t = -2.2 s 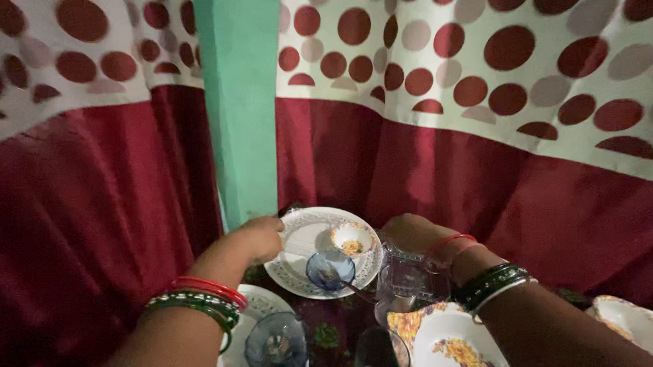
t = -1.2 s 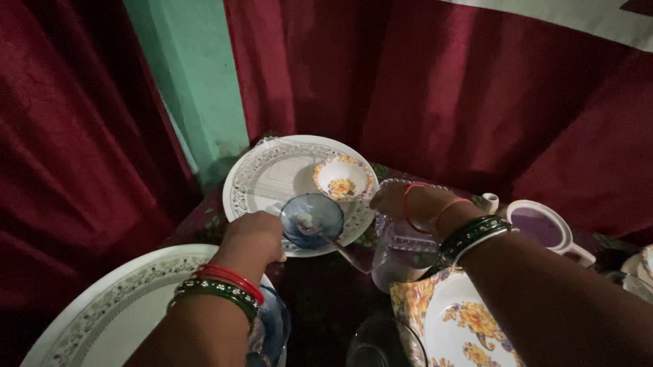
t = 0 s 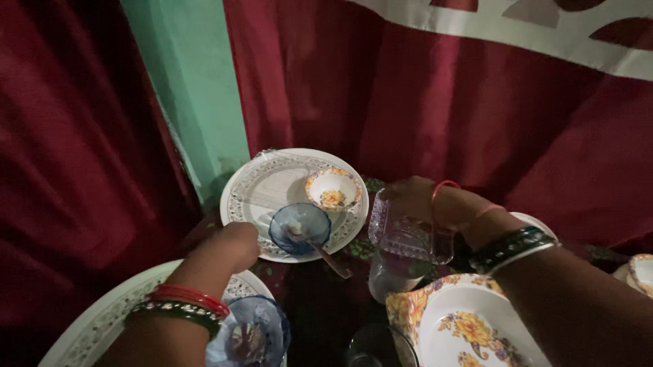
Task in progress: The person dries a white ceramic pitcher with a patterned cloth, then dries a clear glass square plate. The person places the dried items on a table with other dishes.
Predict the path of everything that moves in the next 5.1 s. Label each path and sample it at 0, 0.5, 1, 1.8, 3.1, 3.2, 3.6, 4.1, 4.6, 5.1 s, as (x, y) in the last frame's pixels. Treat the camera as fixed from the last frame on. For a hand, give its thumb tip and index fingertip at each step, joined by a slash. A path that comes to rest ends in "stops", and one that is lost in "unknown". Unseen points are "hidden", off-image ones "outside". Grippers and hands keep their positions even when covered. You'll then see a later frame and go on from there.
white oval plate with patterned rim: (294, 204) (294, 204) (294, 204) (294, 204) (294, 204) (294, 204) (294, 204) (294, 204) (304, 213) (294, 216)
left hand: (256, 252)/(250, 245) (275, 260)/(265, 251) outside outside (353, 285)/(334, 224) (363, 279)/(341, 215) (301, 247)/(306, 201) (272, 197)/(282, 175) (265, 213)/(284, 201) (263, 220)/(269, 221)
right hand: (401, 220)/(391, 215) (389, 210)/(381, 201) outside outside (646, 253)/(590, 200) (641, 247)/(578, 191) (542, 266)/(491, 221) (364, 205)/(345, 168) (350, 222)/(334, 191) (364, 223)/(349, 194)

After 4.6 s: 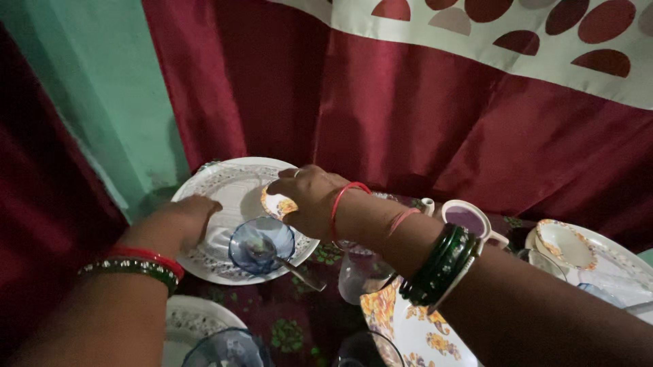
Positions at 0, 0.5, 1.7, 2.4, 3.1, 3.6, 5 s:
pale pink ceramic pitcher with spout: (464, 222) (464, 222) (464, 222) (464, 222) (445, 227) (427, 224) (472, 242)
clear square plate with scalloped rim: hidden hidden (484, 101) outside (439, 158) (438, 160) (503, 188)
left hand: (202, 224)/(222, 208) (202, 231)/(209, 231) (502, 164)/(502, 160) (589, 209)/(593, 202) (415, 184)/(415, 181) (414, 186)/(412, 184) (483, 213)/(485, 200)
right hand: (288, 222)/(270, 193) (303, 221)/(285, 195) (542, 112)/(510, 120) (621, 142)/(563, 166) (442, 244)/(451, 201) (430, 242)/(423, 200) (499, 200)/(494, 201)

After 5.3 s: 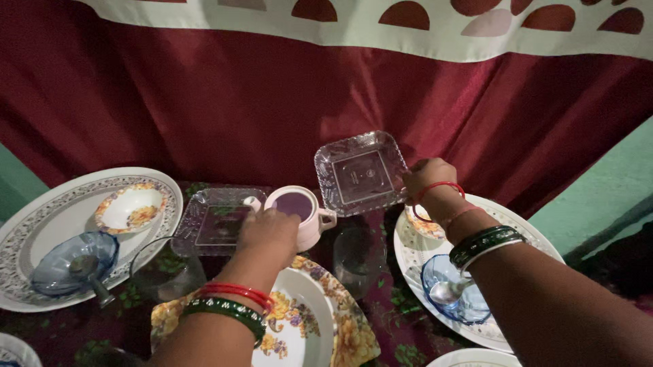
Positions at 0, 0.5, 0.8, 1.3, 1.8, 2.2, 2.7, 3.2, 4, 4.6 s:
pale pink ceramic pitcher with spout: (296, 216) (288, 221) (291, 215) (280, 207) (280, 216) (280, 216) (277, 219) (280, 215) (284, 214) (278, 218)
clear square plate with scalloped rim: (361, 173) (367, 208) (362, 215) (349, 221) stops
left hand: (292, 236)/(293, 223) (282, 237)/(286, 232) (285, 233)/(288, 228) (305, 230)/(308, 221) (282, 265)/(286, 243) (250, 251)/(251, 234) (274, 239)/(270, 229) (261, 214)/(252, 195) (268, 229)/(271, 209) (259, 224)/(264, 214)
right hand: (409, 173)/(409, 179) (395, 207)/(405, 217) (390, 219)/(403, 235) (471, 207)/(475, 212) (381, 243)/(374, 235) (365, 251)/(360, 244) (314, 223)/(308, 221) (305, 233)/(296, 240) (337, 211)/(335, 207) (354, 249)/(349, 248)

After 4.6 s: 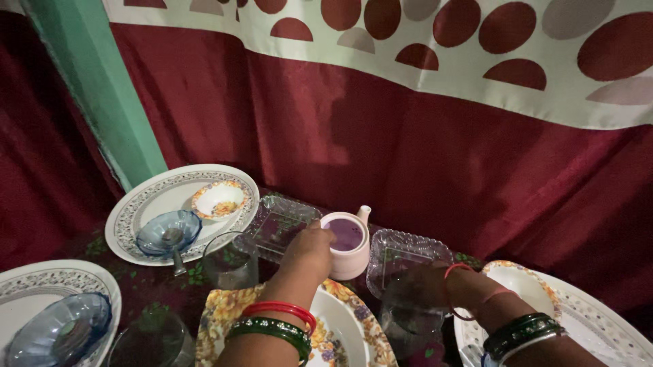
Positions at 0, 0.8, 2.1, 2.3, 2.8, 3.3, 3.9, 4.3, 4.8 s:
pale pink ceramic pitcher with spout: (345, 245) (345, 248) (345, 248) (345, 248) (345, 248) (334, 232) (342, 237) (351, 236) (342, 237)
left hand: (325, 246)/(332, 237) (313, 243)/(325, 225) outside outside (142, 241)/(173, 195) (205, 214)/(223, 191) (239, 227)/(250, 209) (246, 231)/(257, 213) (254, 231)/(268, 215)
right hand: (412, 299)/(406, 297) (437, 257)/(420, 247) outside outside (387, 240)/(382, 230) (328, 253)/(335, 248) (355, 250)/(363, 237) (384, 243)/(384, 237) (389, 231)/(378, 225)

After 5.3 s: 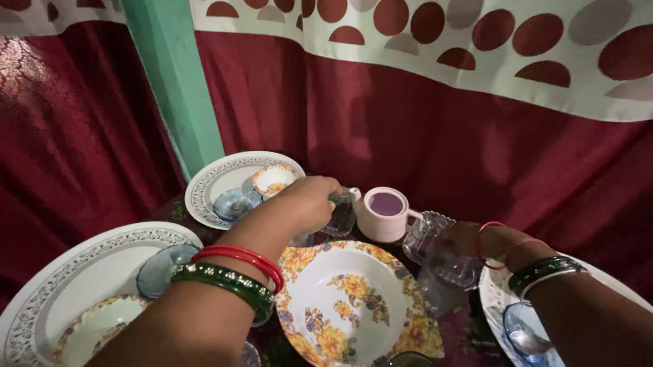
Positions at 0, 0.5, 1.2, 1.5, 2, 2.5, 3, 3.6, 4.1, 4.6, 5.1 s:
clear square glass plate: outside outside outside outside outside (195, 365) outside outside (207, 365) (200, 366) (205, 357)
left hand: (329, 207)/(340, 195) (325, 218)/(332, 200) (313, 231)/(320, 211) (279, 274)/(288, 242) (190, 358)/(201, 322) outside outside outside/(155, 339) (127, 366)/(131, 331) outside/(116, 319) (118, 360)/(79, 356)
right hand: (448, 249)/(440, 247) (458, 276)/(443, 270) (474, 235)/(458, 229) (458, 253)/(440, 245) outside outside/(234, 357) outside/(237, 366) outside outside outside/(273, 349) outside/(239, 358)

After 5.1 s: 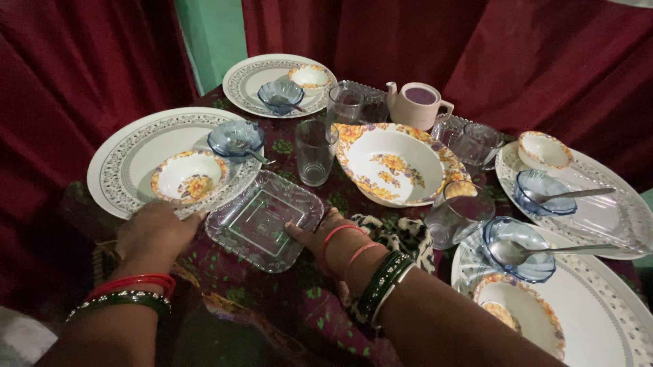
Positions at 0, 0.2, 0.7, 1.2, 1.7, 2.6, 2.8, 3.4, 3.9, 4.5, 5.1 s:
clear square glass plate: (265, 220) (267, 218) (267, 220) (268, 228) (268, 230) (253, 222) (252, 222) (253, 221) (252, 224) (259, 223) (328, 240)
leopard print cloth: (398, 245) (398, 245) (398, 245) (398, 245) (374, 284) (376, 283) (375, 280) (376, 273) (376, 275) (374, 287) hidden
left hand: (203, 213)/(165, 214) (204, 208)/(171, 217) (205, 208)/(169, 219) (180, 216)/(164, 213) (272, 236)/(250, 218) (286, 269)/(254, 244) (286, 268)/(252, 240) (249, 278)/(259, 234) (254, 275)/(267, 233) (306, 253)/(302, 215) (528, 198)/(512, 162)
right hand: (302, 253)/(290, 224) (291, 230)/(308, 212) (299, 259)/(300, 219) (334, 283)/(291, 231) (350, 300)/(341, 230) (352, 306)/(342, 236) (353, 304)/(342, 236) (357, 297)/(345, 236) (355, 301)/(344, 239) (356, 268)/(338, 215) (576, 201)/(549, 177)

